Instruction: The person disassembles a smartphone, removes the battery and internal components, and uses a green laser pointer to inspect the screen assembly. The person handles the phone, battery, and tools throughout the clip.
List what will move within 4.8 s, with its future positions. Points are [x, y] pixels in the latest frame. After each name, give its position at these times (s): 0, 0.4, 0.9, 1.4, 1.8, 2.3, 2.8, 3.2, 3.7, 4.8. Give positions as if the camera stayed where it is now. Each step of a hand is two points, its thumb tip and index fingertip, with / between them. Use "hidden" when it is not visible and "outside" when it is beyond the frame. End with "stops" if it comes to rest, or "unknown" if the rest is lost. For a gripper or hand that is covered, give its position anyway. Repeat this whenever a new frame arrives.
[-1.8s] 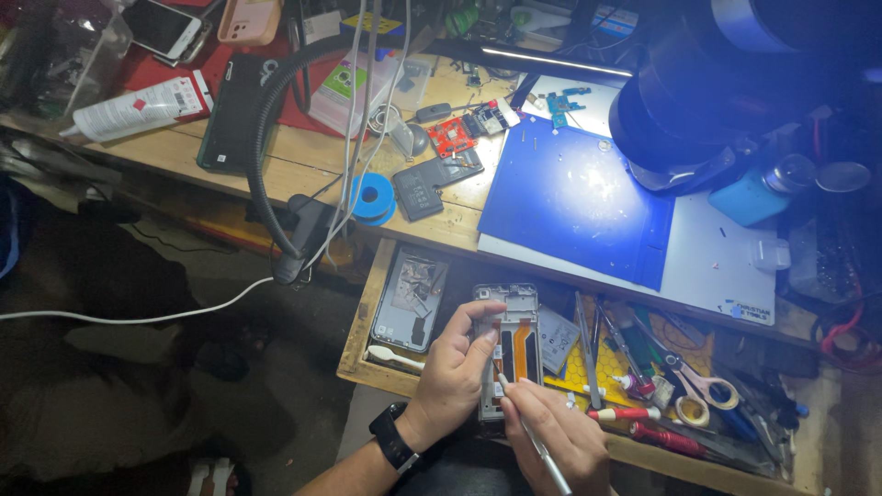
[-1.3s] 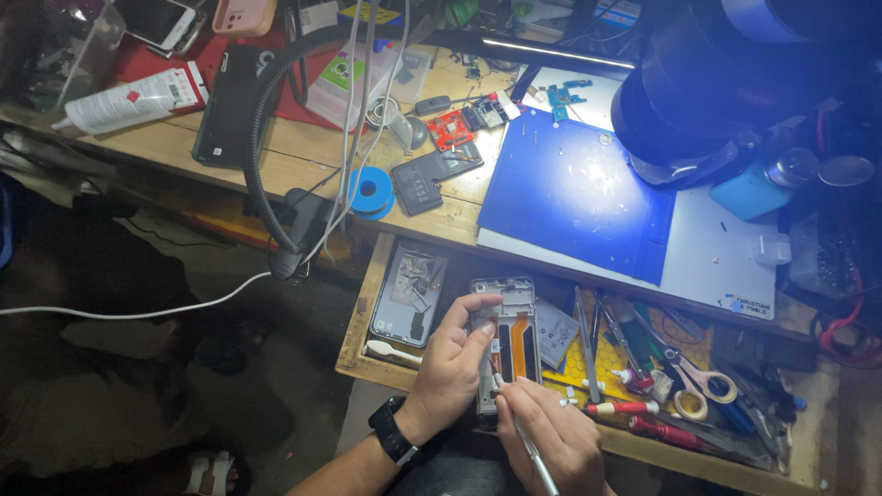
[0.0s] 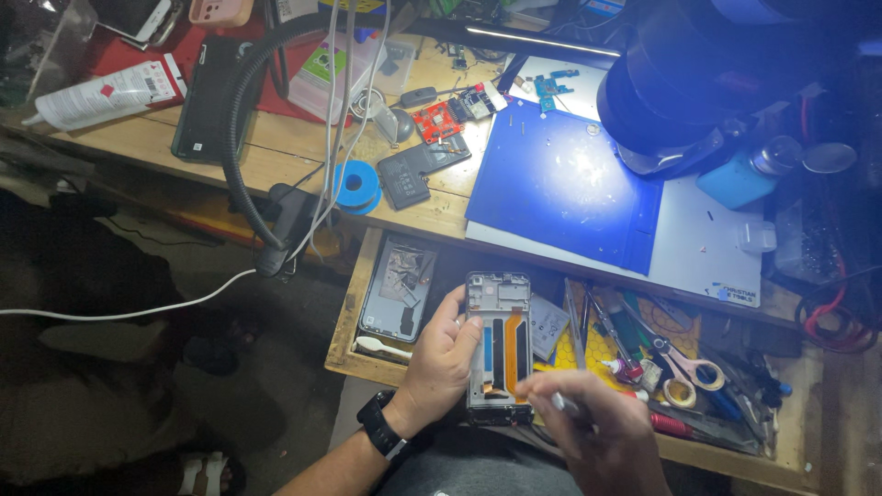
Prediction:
grey smartphone midframe: [499, 347] [497, 342] [502, 339] [506, 340] [509, 342] [509, 343] [506, 334] stops
silver precision knife: [565, 405] [557, 438] [602, 341] [550, 316] [551, 323] [555, 319] [566, 373] [540, 373] [546, 360] [727, 464]
blue adhesive strip: [488, 349] [486, 350] [490, 335] [493, 339] [495, 340] [493, 335] [494, 330] [495, 328] [498, 331] [643, 441]
left hand: [479, 317]/[492, 288] [484, 322]/[487, 282] [506, 355]/[481, 273] [509, 364]/[485, 273] [510, 361]/[489, 272] [511, 358]/[497, 279] [509, 355]/[486, 274] [502, 350]/[480, 267] [505, 346]/[488, 272] [505, 350]/[499, 283]
right hand: [540, 400]/[540, 388] [529, 437]/[527, 422] [565, 352]/[558, 338] [534, 327]/[533, 295] [537, 325]/[537, 312] [544, 326]/[547, 305] [542, 378]/[539, 356] [523, 382]/[513, 346] [530, 359]/[530, 330] [704, 476]/[707, 465]

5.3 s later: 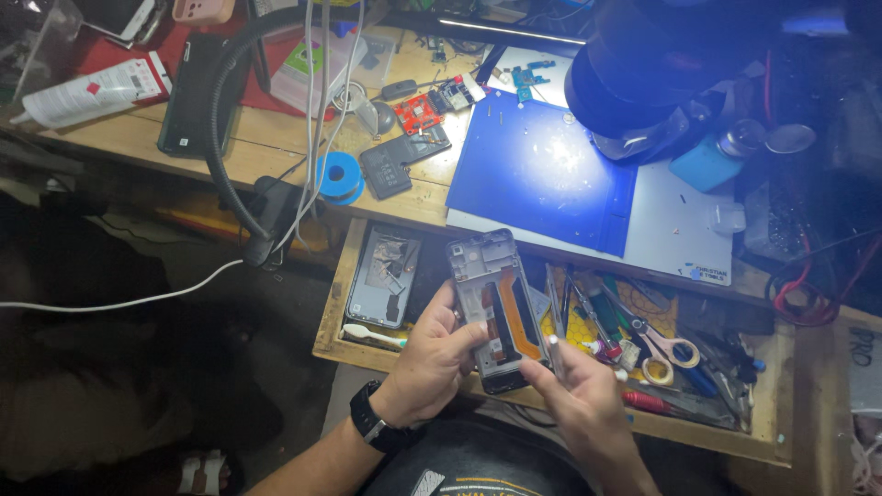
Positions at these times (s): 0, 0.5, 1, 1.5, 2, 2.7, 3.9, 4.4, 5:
grey smartphone midframe: [499, 309] [505, 324] [496, 342] [457, 365] [457, 368] [458, 375] [442, 307] [422, 252] [427, 251]
phone display panel with orange flex cable: hidden hidden hidden [465, 368] [464, 371] [472, 376] [508, 413] [493, 386] [528, 384]
silver precision knife: [558, 358] [577, 321] [561, 341] [540, 325] [533, 316] [539, 311] hidden hidden hidden
left hand: [488, 325]/[491, 281] [497, 397]/[515, 348] [495, 391]/[509, 347] [452, 344]/[475, 330] [456, 344]/[476, 329] [461, 345]/[480, 332] [408, 277]/[460, 270] [375, 228]/[434, 210] [374, 222]/[437, 204]
right hand: [532, 368]/[524, 345] [553, 341]/[530, 330] [555, 305]/[517, 315] [496, 338]/[516, 306] [492, 345]/[507, 307] [502, 351]/[519, 322] [568, 429]/[563, 411] [528, 431]/[521, 415] [536, 430]/[531, 414]

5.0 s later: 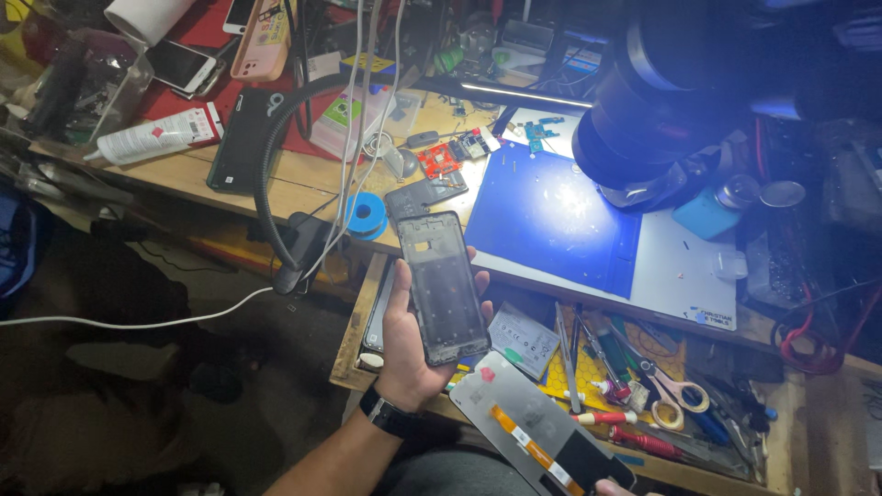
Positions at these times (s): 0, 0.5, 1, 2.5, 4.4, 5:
grey smartphone midframe: [442, 288] [480, 364] [506, 368] [491, 358] stops
phone display panel with orange flex cable: [537, 426] [655, 396] [585, 364] [313, 377] hidden hidden
silver precision knife: hidden hidden hidden [529, 412] hidden [560, 386]
left hand: [396, 260]/[453, 245] [472, 324]/[499, 341] [502, 339]/[482, 341] [298, 391]/[305, 352] [255, 174]/[245, 175] [301, 304]/[290, 296]
right hand: [545, 475]/[540, 458] [639, 422]/[640, 414] [613, 386]/[611, 382] [522, 401]/[529, 378] [560, 393]/[568, 388] [561, 384]/[569, 370]

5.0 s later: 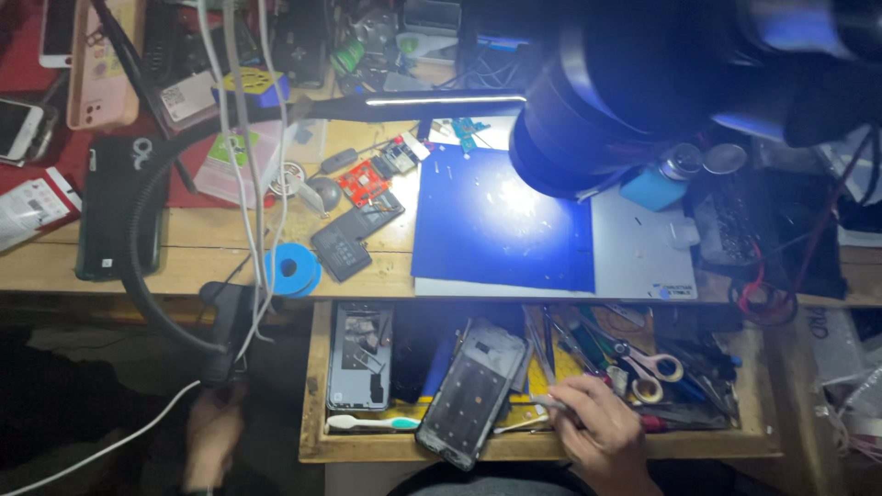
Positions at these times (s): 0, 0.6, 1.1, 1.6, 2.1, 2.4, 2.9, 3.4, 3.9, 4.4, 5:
grey smartphone midframe: [471, 393] [471, 393] [477, 393] [485, 378] [460, 343] [465, 342] [476, 350] [446, 358] [430, 346] [438, 350] [445, 352]
black pen tool with green light: hidden hidden hidden hidden hidden hidden hidden outside outside outside [564, 424]
left hand: [251, 370]/[236, 363] [347, 472]/[330, 467] [456, 395]/[443, 376] [427, 328]/[471, 316] [423, 277]/[483, 270] [425, 279]/[506, 289] [447, 306]/[511, 313] [410, 300]/[449, 268] [401, 285]/[431, 250] [409, 288]/[440, 253] [410, 292]/[444, 261]
right hand: [551, 400]/[557, 385] [569, 372]/[573, 356] [528, 344]/[531, 333] [523, 308]/[510, 304] [538, 236]/[519, 238] [595, 210]/[557, 219] [593, 228]/[559, 239] [879, 330]/[880, 329] outside [842, 372]/[849, 356] [565, 428]/[532, 391]

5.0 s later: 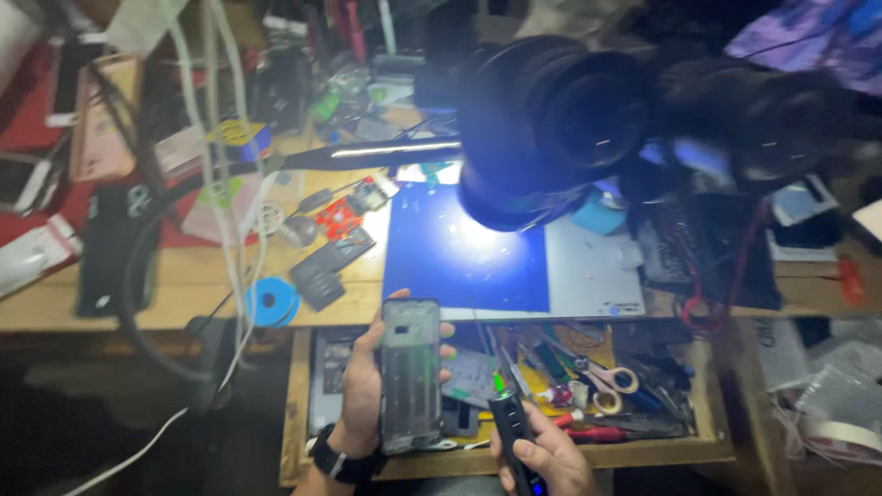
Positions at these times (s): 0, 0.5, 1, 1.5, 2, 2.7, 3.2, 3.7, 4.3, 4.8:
grey smartphone midframe: [411, 375] [415, 385] [416, 400] [416, 407] [419, 413] [426, 424] [428, 421] [430, 428] [421, 428] [420, 427]
black pen tool with green light: [515, 438] [522, 447] [507, 440] [509, 442] [509, 451] stops
left hand: [375, 321]/[408, 292] [376, 322]/[414, 302] [379, 333]/[426, 311] [378, 340]/[433, 330] [386, 347]/[441, 338] [401, 355]/[452, 346] [403, 351]/[454, 342] [408, 354]/[464, 351] [408, 350]/[461, 346] [415, 354]/[463, 348]
right hand: [523, 443]/[497, 409] [527, 425]/[501, 417] [517, 427]/[491, 411] [522, 433]/[497, 419] [520, 448]/[506, 429] [523, 445]/[510, 427] [522, 455]/[509, 428] stops

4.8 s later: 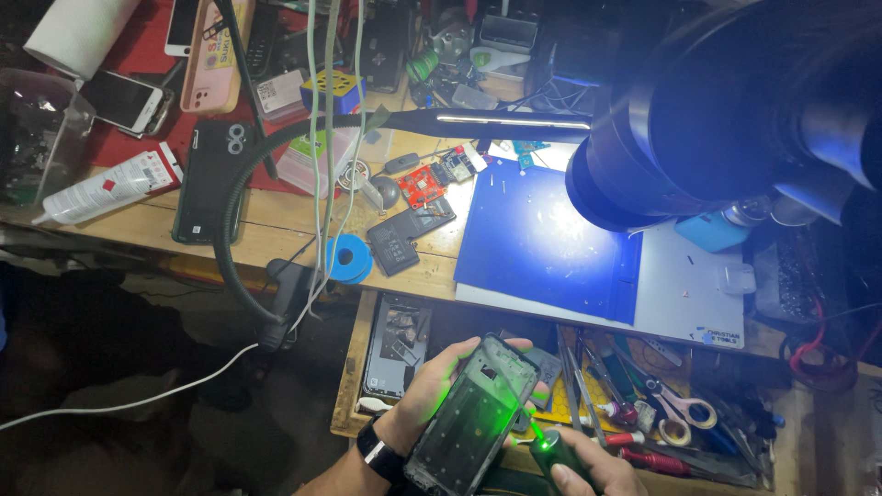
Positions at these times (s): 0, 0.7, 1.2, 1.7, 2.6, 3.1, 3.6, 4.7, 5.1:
grey smartphone midframe: [471, 416] [472, 416] [472, 412] [476, 409] [479, 403] [479, 402] [482, 399] [488, 390] [487, 387]
black pen tool with green light: [557, 462] [562, 458] [559, 465] [563, 464] [560, 464] [558, 466] [556, 465] [553, 481] [556, 479]
left hand: [477, 342]/[529, 345] [478, 337]/[533, 345] [483, 332]/[539, 343] [489, 329]/[544, 340] [492, 326]/[545, 332] [492, 326]/[544, 332] [493, 323]/[546, 329] [498, 315]/[547, 322] [497, 312]/[546, 318]
right hand: [561, 470]/[549, 428] [560, 464]/[552, 423] [562, 471]/[552, 428] [556, 475]/[550, 430] [561, 475]/[549, 430] [557, 474]/[548, 429] [557, 471]/[547, 425] [551, 489]/[540, 439] [554, 490]/[540, 440]

